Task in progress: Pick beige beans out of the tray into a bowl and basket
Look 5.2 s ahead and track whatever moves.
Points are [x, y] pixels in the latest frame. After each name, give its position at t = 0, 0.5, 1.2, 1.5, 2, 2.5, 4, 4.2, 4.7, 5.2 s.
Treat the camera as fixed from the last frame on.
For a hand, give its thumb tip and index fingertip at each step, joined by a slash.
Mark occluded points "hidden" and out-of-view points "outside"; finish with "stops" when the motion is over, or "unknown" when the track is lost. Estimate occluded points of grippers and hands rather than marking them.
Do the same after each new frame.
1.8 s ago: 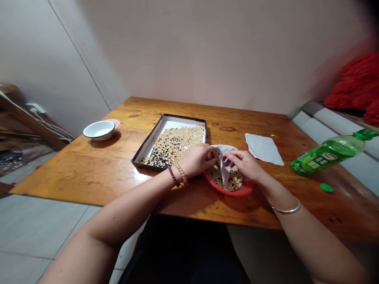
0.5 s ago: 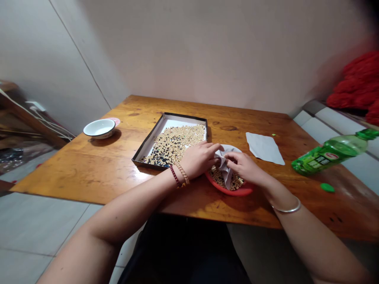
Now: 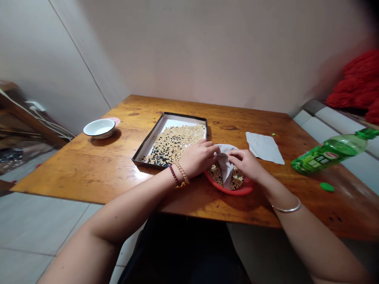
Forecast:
white cloth wipe: [225, 164] [227, 162] [228, 160] [228, 159] [228, 154] [241, 159] [224, 156] [226, 151] stops
left hand: [220, 158]/[216, 156] [221, 158]/[217, 156] [217, 155]/[216, 154] [216, 155]/[216, 154] [209, 151]/[213, 150] [220, 158]/[220, 159] [207, 134]/[204, 131] [216, 141]/[216, 135] [216, 140]/[214, 138] [217, 141]/[213, 143]
right hand: [226, 156]/[222, 160] [239, 149]/[241, 154] [239, 148]/[237, 148] [240, 147]/[239, 147] [248, 140]/[247, 141] [255, 137]/[259, 133] [238, 142]/[228, 143] [238, 143]/[233, 142] [239, 142]/[240, 147] [244, 138]/[245, 136]

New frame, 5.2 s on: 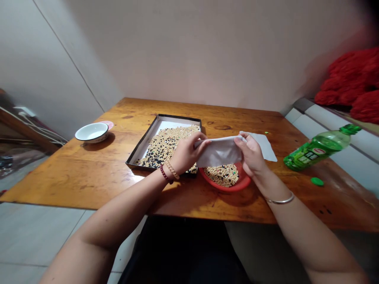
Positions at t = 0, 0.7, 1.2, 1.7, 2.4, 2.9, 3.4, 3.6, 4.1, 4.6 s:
white cloth wipe: [219, 152] [229, 146] [224, 149] [227, 162] [227, 169] [216, 157] [213, 163] [214, 162] [216, 166] [213, 164]
left hand: [209, 142]/[206, 144] [184, 148]/[182, 148] [188, 144]/[186, 148] [216, 158]/[215, 157] [214, 157]/[211, 156] [193, 147]/[189, 146] [188, 150]/[186, 152] [195, 145]/[193, 147] [212, 156]/[208, 156] [201, 150]/[197, 147]
right hand: [236, 138]/[237, 135] [236, 138]/[237, 141] [230, 142]/[230, 143] [234, 145]/[222, 157] [217, 160]/[212, 159] [220, 153]/[225, 153] [218, 155]/[217, 158] [219, 153]/[218, 157] [217, 154]/[213, 156] [216, 156]/[214, 158]

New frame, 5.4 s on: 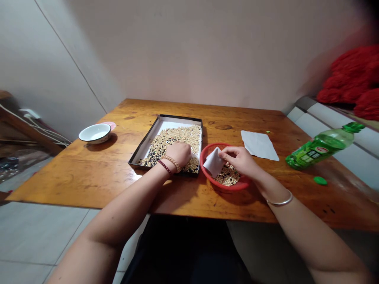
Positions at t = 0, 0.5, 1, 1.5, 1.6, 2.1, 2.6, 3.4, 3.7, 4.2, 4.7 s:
white cloth wipe: [214, 162] [219, 163] [219, 171] [215, 162] [214, 163] [214, 161] [216, 155] [218, 168] [218, 166] [215, 166] [214, 160]
left hand: [194, 153]/[188, 155] [215, 158]/[212, 157] [216, 159]/[209, 156] [196, 146]/[192, 145] [190, 147]/[186, 145] [187, 149]/[185, 151] [208, 147]/[206, 147] [200, 148]/[196, 144] [186, 148]/[183, 145] [186, 148]/[184, 151] [211, 152]/[209, 152]
right hand: [219, 154]/[219, 160] [219, 153]/[214, 155] [216, 159]/[213, 161] [218, 154]/[218, 156] [217, 155]/[219, 157] [219, 154]/[216, 156] [223, 147]/[218, 153] [216, 160]/[217, 160] [218, 156]/[219, 162] [217, 157]/[216, 161] [220, 152]/[218, 154]

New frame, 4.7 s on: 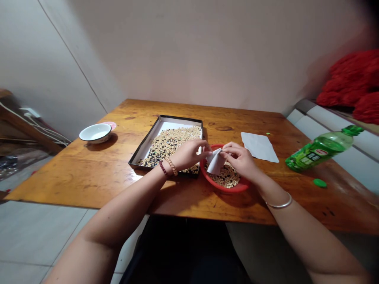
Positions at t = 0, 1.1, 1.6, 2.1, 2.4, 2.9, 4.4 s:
white cloth wipe: [214, 161] [220, 167] [215, 169] [212, 161] [212, 157] [214, 158] [216, 169]
left hand: [211, 153]/[209, 153] [217, 158]/[214, 156] [214, 155]/[212, 155] [185, 145]/[185, 146] [190, 149]/[190, 150] [203, 145]/[202, 145] [215, 156]/[212, 155]

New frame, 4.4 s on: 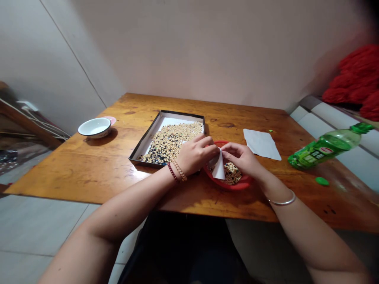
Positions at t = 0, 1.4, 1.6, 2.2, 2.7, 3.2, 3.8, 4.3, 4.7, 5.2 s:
white cloth wipe: [218, 166] [224, 159] [224, 159] [223, 163] [220, 160] [219, 150] [218, 151] [218, 150] [218, 163] [216, 166]
left hand: [217, 153]/[214, 151] [223, 158]/[223, 153] [222, 158]/[223, 152] [222, 156]/[221, 152] [220, 155]/[223, 151] [202, 143]/[201, 143] [197, 152]/[191, 152] [214, 147]/[212, 146] [219, 154]/[217, 153] [219, 155]/[212, 154]
right hand: [221, 153]/[217, 153] [226, 147]/[223, 151] [226, 146]/[224, 150] [225, 147]/[221, 148] [226, 147]/[223, 145] [228, 143]/[225, 147] [226, 145]/[224, 147] [226, 145]/[222, 146] [222, 151]/[216, 150] [220, 157]/[217, 158]

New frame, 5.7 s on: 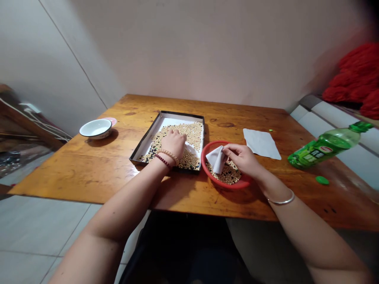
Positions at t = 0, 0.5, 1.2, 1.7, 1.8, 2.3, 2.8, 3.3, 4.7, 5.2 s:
left hand: [185, 143]/[185, 143] [192, 146]/[191, 145] [194, 148]/[191, 149] [214, 149]/[212, 149] [216, 152]/[213, 151] [210, 149]/[207, 145] [180, 142]/[179, 142] [178, 143]/[178, 144] [215, 154]/[213, 152] [218, 154]/[216, 152]

